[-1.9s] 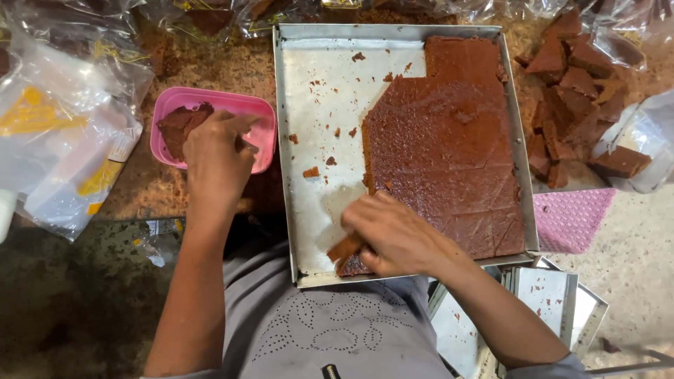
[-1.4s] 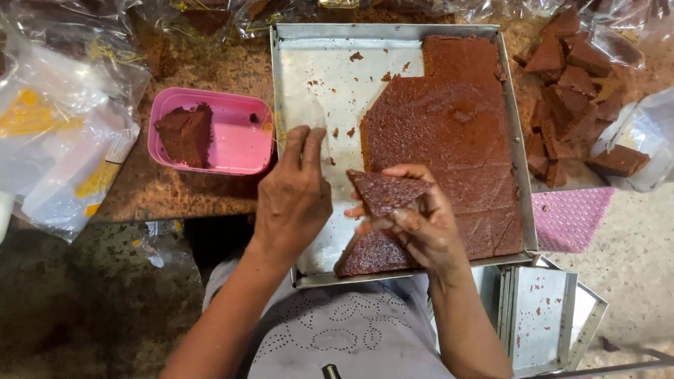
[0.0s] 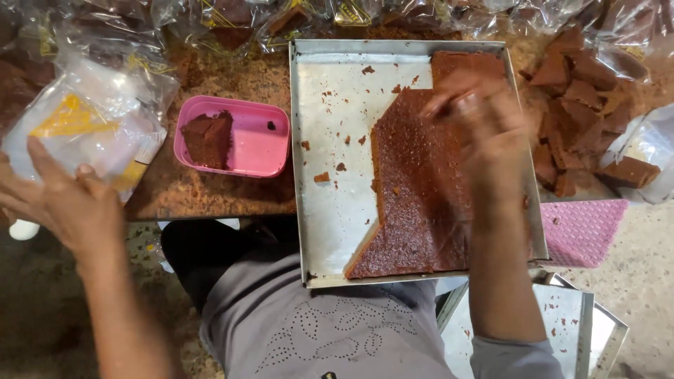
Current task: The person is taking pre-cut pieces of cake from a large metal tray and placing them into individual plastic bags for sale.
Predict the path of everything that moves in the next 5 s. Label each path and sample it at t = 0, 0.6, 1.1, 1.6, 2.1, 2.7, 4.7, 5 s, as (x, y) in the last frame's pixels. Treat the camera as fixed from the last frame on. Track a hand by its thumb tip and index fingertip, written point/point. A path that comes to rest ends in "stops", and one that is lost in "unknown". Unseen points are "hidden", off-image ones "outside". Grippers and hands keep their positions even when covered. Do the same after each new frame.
stack of yellow-printed plastic bags: (84, 121) (85, 115) hidden hidden hidden hidden (239, 62) (362, 254)
left hand: (80, 172)/(35, 138) (63, 157)/(6, 143) (88, 52)/(105, 39) (93, 107)/(97, 100) (88, 108)/(115, 88) (89, 112)/(108, 80) (193, 95)/(205, 60) (353, 241)/(365, 229)
right hand: (457, 103)/(460, 87) (376, 201)/(365, 188) (375, 200)/(362, 187) (371, 200)/(363, 188) (368, 203)/(361, 187) (371, 201)/(362, 185) (376, 208)/(370, 181) (374, 273)/(376, 214)

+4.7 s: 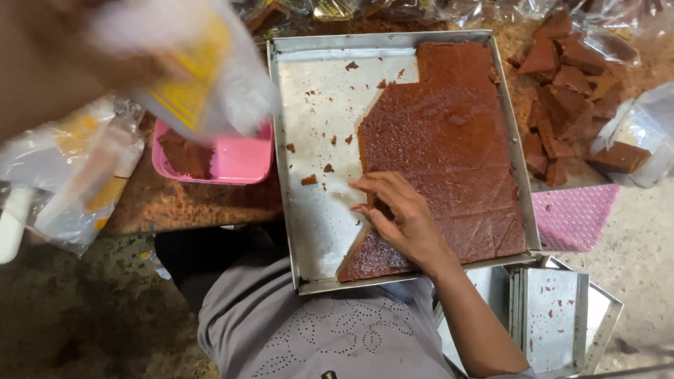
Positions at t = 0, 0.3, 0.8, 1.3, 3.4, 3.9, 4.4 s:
stack of yellow-printed plastic bags: (200, 68) (348, 260) (387, 237) (407, 217) hidden (662, 142) hidden
left hand: (147, 110)/(157, 71) (337, 248)/(348, 234) (375, 211)/(376, 208) (406, 235)/(390, 205) (369, 230)/(384, 214) (360, 236)/(374, 223) (399, 234)/(411, 212)
right hand: (361, 209)/(354, 182) (360, 279)/(360, 217) (397, 211)/(406, 187) (408, 204)/(433, 173) (671, 128)/outside (653, 142)/outside outside

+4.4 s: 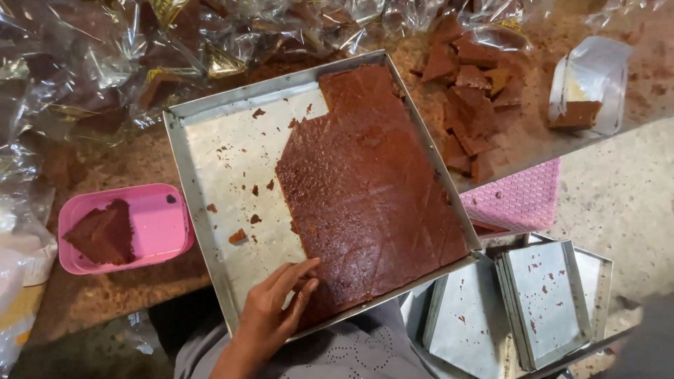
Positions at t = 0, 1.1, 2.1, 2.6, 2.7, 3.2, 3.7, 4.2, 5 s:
stack of yellow-printed plastic bags: hidden (362, 294) (20, 295) (12, 320) (11, 342) (222, 318) (254, 330) (214, 288) (128, 235)
left hand: (314, 285)/(320, 260) (398, 317)/(435, 336) (23, 256)/(12, 270) (11, 296)/(17, 304) outside (163, 266)/(233, 227) (214, 250)/(276, 242) (157, 263)/(157, 255) (96, 269)/(46, 257)
right hand: (624, 135)/(636, 117) (391, 236)/(369, 220) (324, 251)/(328, 249) (331, 260)/(335, 259) (337, 264)/(341, 265) (317, 258)/(321, 240) (227, 287)/(234, 258) (226, 261)/(217, 239) (117, 220)/(174, 183)

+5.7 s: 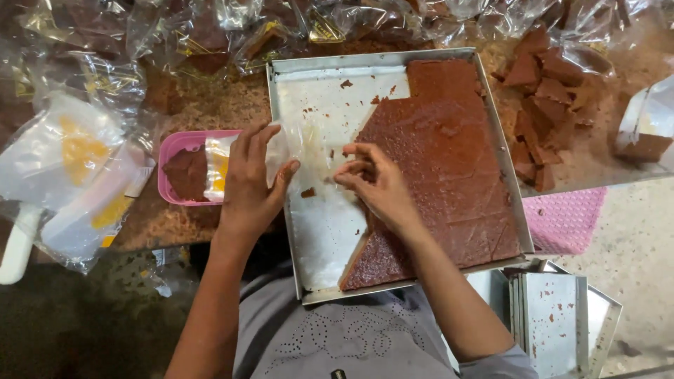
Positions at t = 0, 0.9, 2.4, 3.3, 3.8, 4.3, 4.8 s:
stack of yellow-printed plastic bags: (242, 165) (256, 160) stops
clear plastic bag: (311, 153) (366, 183) (371, 208) (309, 192) (345, 170) (372, 173) (372, 193)
triangular cake piece: (374, 131) (374, 131) (374, 131) (399, 129) (393, 201) (372, 175) (367, 198)
left hand: (290, 160)/(277, 130) (365, 224)/(345, 195) (338, 204)/(321, 180) (328, 223)/(343, 213) (364, 218)/(379, 165) (394, 241)/(426, 214) (246, 181)/(241, 168)
right hand: (335, 184)/(345, 150) (354, 209)/(370, 177) (378, 194)/(378, 190) (407, 153)/(404, 123) (383, 213)/(396, 189) (377, 202)/(372, 187) (380, 217)/(370, 207)

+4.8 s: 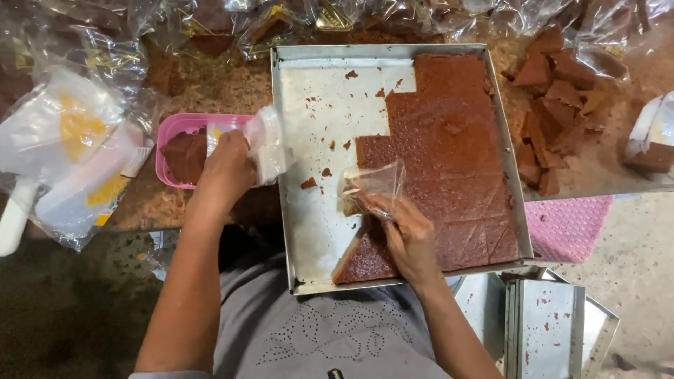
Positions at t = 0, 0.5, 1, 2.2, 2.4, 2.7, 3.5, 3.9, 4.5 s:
triangular cake piece: (399, 106) (399, 106) (411, 95) (384, 191) hidden hidden hidden hidden hidden
clear plastic bag: hidden (253, 140) (254, 142) (381, 179) hidden hidden hidden hidden hidden
triangular cake piece: (428, 69) (428, 69) (428, 69) (428, 69) (428, 69) (430, 68) (353, 183) (361, 195) (344, 148)
clear plastic bag: hidden hidden hidden hidden hidden (259, 140) (292, 127) (298, 127) (354, 148)
left hand: (248, 168)/(244, 154) (241, 151)/(236, 133) (254, 159)/(248, 153) (360, 185)/(371, 148) (271, 141)/(240, 101) (235, 150)/(243, 144) (311, 156)/(316, 150) (304, 179)/(324, 144) (377, 196)/(394, 161)
right hand: (381, 212)/(371, 202) (530, 36)/(528, 13) (412, 118)/(421, 89) (408, 186)/(404, 191) (509, 9)/outside (409, 74)/(455, 46) (377, 198)/(376, 175) (386, 204)/(381, 188) (364, 193)/(360, 184)

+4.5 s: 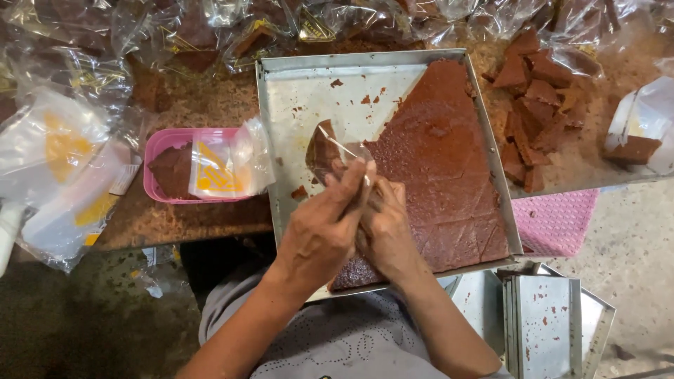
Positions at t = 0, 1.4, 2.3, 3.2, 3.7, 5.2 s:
triangular cake piece: (423, 89) (417, 116) (394, 186) hidden hidden hidden
clear plastic bag: hidden (250, 149) (396, 188) hidden hidden hidden
triangular cake piece: hidden (443, 70) (443, 70) (401, 110) (344, 141) hidden
clear plastic bag: hidden hidden hidden (253, 135) (343, 147) hidden
triangular cake piece: hidden hidden hidden (454, 75) (454, 75) (345, 202)
left hand: (362, 201)/(376, 166) (240, 175)/(247, 152) (312, 162)/(306, 136) (267, 175)/(270, 136) (352, 203)/(365, 168) (296, 191)/(305, 147)
right hand: (350, 199)/(345, 190) (432, 135)/(423, 101) (397, 157)/(383, 153) (408, 122)/(412, 91) (357, 166)/(361, 139) (360, 216)/(347, 182)

